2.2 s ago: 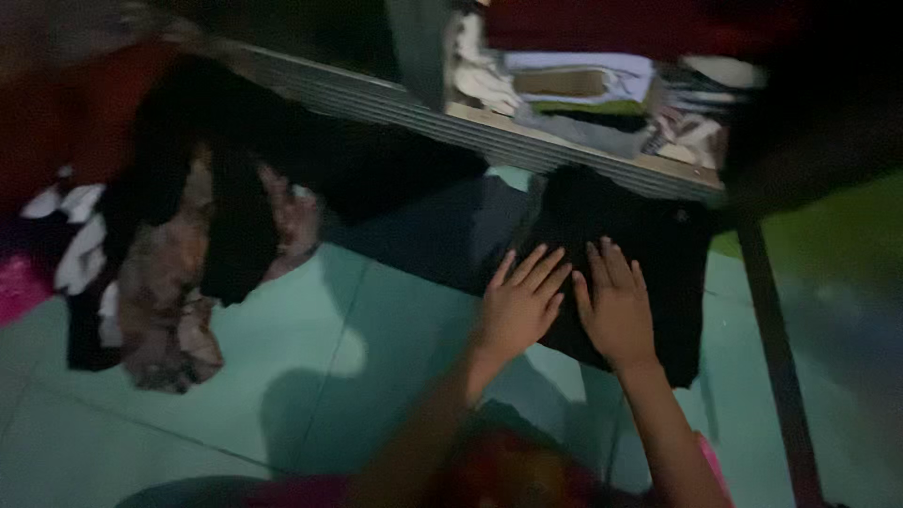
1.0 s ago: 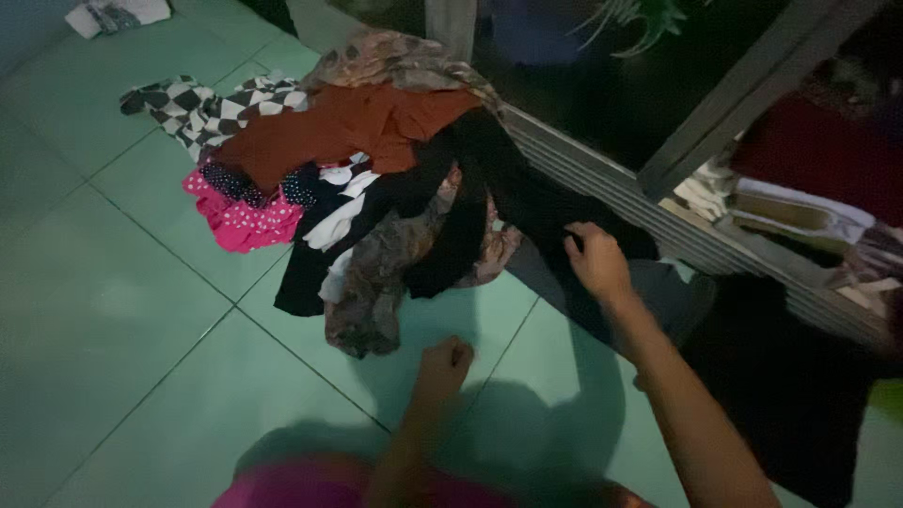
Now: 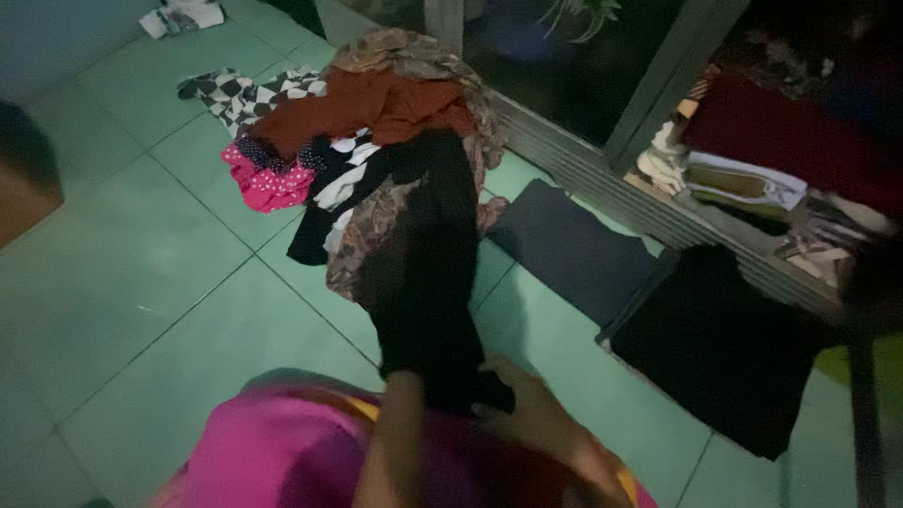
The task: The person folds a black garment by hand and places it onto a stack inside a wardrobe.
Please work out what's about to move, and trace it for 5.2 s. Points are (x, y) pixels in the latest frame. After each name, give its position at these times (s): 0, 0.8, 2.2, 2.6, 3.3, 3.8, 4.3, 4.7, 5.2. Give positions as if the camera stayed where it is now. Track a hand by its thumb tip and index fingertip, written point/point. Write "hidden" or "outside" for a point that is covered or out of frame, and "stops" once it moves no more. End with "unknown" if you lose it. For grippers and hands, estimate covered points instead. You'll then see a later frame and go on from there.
black leggings: (430, 289) (452, 316) (453, 334) (417, 366) (527, 308) (505, 269) (502, 276) (483, 290) (479, 264)
left hand: (412, 301)/(408, 313) (414, 296)/(407, 302) (469, 327)/(460, 321) (464, 329)/(456, 320) (273, 212)/(268, 204) (559, 316)/(557, 298) (591, 340)/(574, 329) (540, 363)/(533, 361) (496, 277)/(490, 274)
right hand: (476, 412)/(484, 373) (462, 361)/(486, 323) (487, 346)/(507, 319) (416, 460)/(454, 379) (678, 255)/(681, 261) (585, 319)/(573, 317) (602, 330)/(606, 317) (543, 326)/(571, 326) (543, 311)/(569, 246)

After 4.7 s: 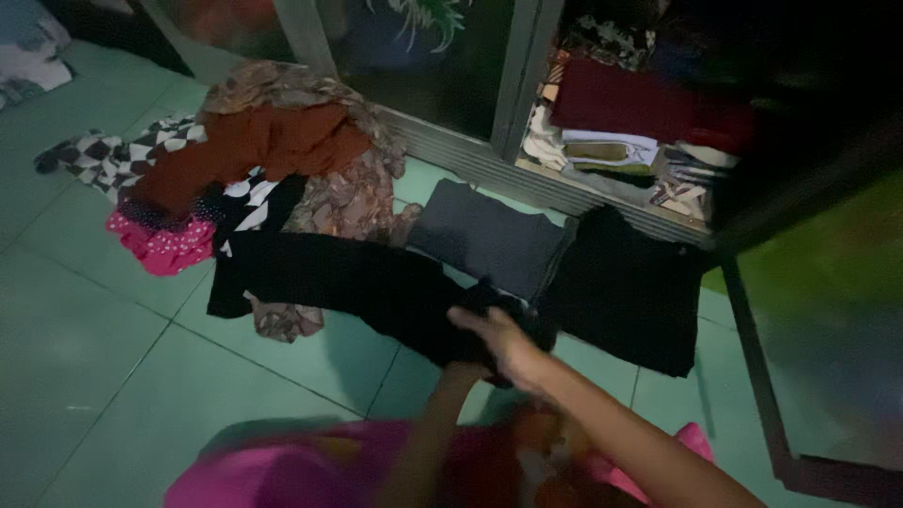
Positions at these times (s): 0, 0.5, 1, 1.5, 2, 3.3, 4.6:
black leggings: (409, 299) (396, 275) (373, 280) (336, 354) (412, 277) (442, 293) (408, 342)
left hand: (483, 353)/(477, 353) (421, 284)/(415, 283) (434, 328)/(427, 321) (433, 330)/(425, 320) (427, 331)/(418, 318) (131, 277)/(132, 258) (235, 382)/(231, 390)
right hand: (461, 316)/(492, 311) (456, 303)/(462, 240) (365, 343)/(393, 297) (341, 470)/(356, 425) (468, 234)/(474, 238) (654, 240)/(638, 240) (527, 259)/(522, 262)

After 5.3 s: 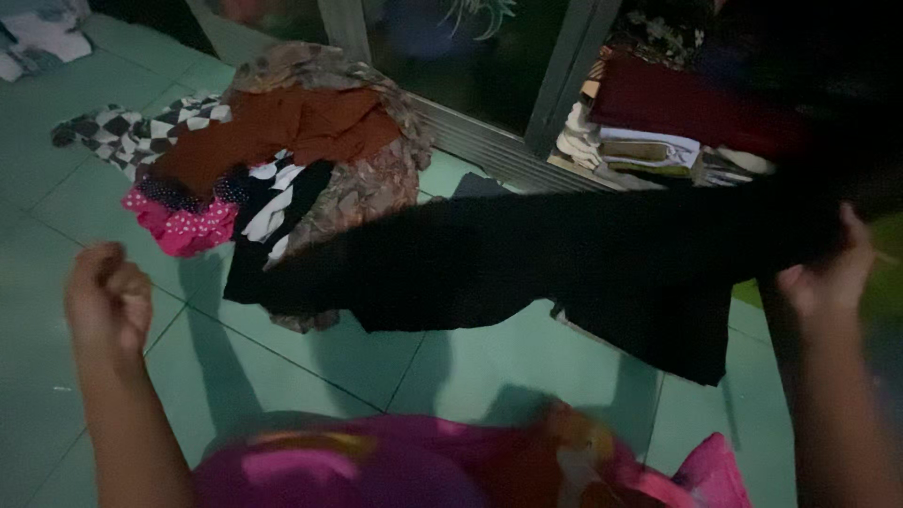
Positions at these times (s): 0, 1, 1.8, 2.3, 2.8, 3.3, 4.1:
black leggings: (522, 254) (510, 283) (514, 244) (497, 272) (488, 272) (408, 306) (421, 327)
left hand: (116, 261)/(116, 270) (241, 256)/(243, 279) (218, 159)/(152, 96) (398, 255)/(379, 232) (453, 301)/(450, 309) (309, 299)/(265, 273) (312, 347)/(324, 319)
right hand: (841, 207)/(821, 204) (678, 328)/(688, 320) (808, 253)/(797, 238) (698, 293)/(707, 292) (712, 283)/(699, 294) (540, 374)/(551, 363) (630, 289)/(629, 288)

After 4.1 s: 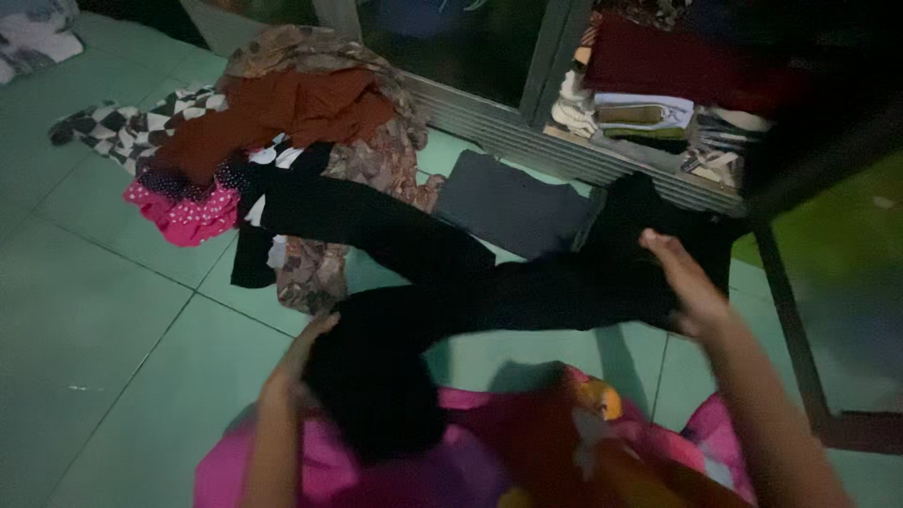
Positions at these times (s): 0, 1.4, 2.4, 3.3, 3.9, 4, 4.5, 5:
black leggings: (437, 299) (501, 291) (511, 303) (473, 84) (426, 321) (423, 322) (442, 330) (447, 337)
left hand: (334, 326)/(343, 300) (396, 258)/(406, 258) (454, 246)/(450, 244) (306, 96)/(272, 68) (289, 309)/(312, 291) (255, 314)/(273, 299) (276, 326)/(230, 308) (385, 254)/(396, 225)
right hand: (645, 244)/(644, 245) (659, 294)/(663, 289) (683, 308)/(674, 312) (774, 48)/(830, 20) (569, 396)/(556, 372) (580, 400)/(568, 374) (565, 345)/(574, 362) (506, 285)/(531, 277)

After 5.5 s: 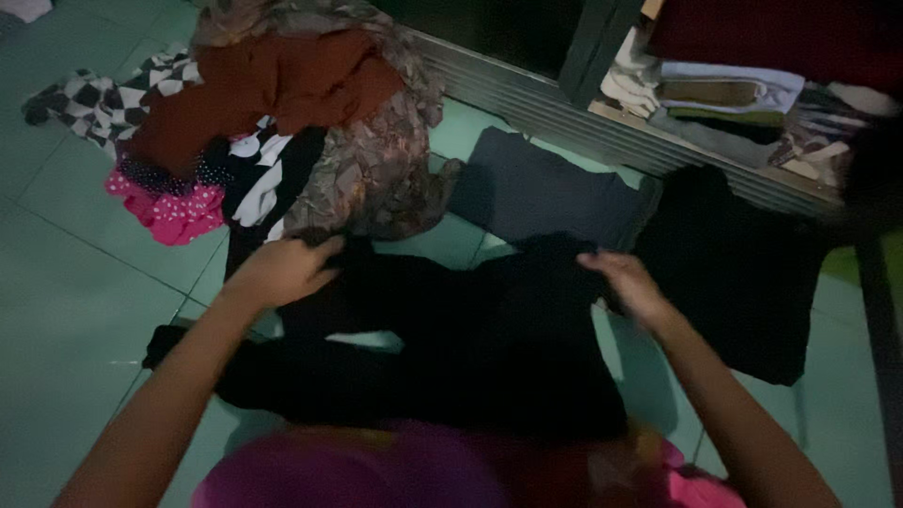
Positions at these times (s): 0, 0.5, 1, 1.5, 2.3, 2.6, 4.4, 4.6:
black leggings: (444, 346) (424, 289) (415, 275) (428, 267) (424, 319) (432, 327) (354, 288) (365, 281)
left hand: (336, 274)/(340, 243) (214, 320)/(185, 295) (136, 227)/(116, 227) (348, 368)/(348, 350) (253, 422)/(247, 369) (195, 422)/(179, 391) (162, 253)/(125, 222) (400, 332)/(399, 325)
right hand: (583, 257)/(592, 258) (635, 215)/(622, 219) (620, 264)/(617, 255) (595, 364)/(596, 356) (629, 400)/(616, 364) (626, 416)/(612, 393) (448, 320)/(452, 313) (459, 343)/(462, 310)

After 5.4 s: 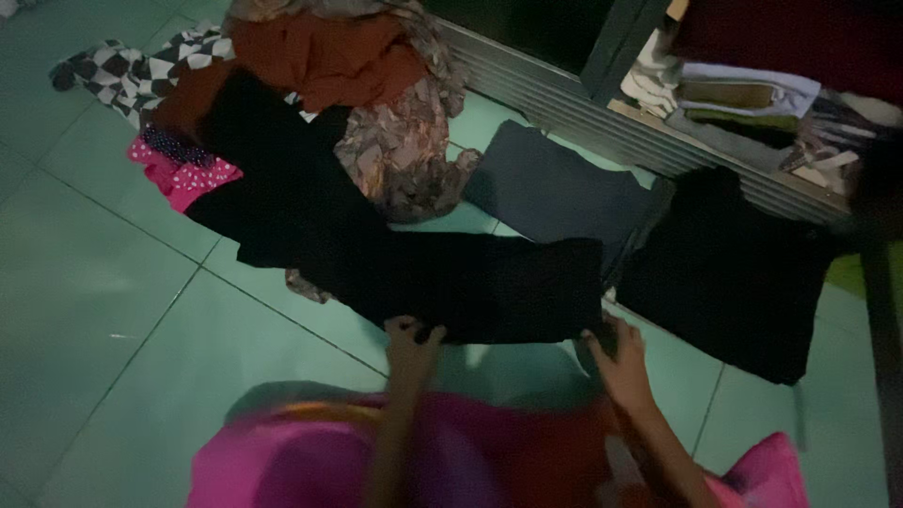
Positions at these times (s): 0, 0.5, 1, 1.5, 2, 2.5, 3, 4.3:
black leggings: (402, 275) (402, 286) (396, 290) (391, 295) (394, 309) (455, 277) (567, 220) (789, 262)
left hand: (444, 330)/(417, 323) (412, 314)/(393, 324) (382, 322)/(375, 335) (418, 318)/(401, 339) (410, 340)/(389, 356) (293, 253)/(316, 263) (502, 261)/(476, 168) (524, 307)/(516, 218)
right hand: (589, 336)/(607, 313) (567, 286)/(587, 269) (544, 298)/(557, 269) (560, 268)/(572, 263) (552, 354)/(561, 334) (659, 220)/(714, 190) outside outside

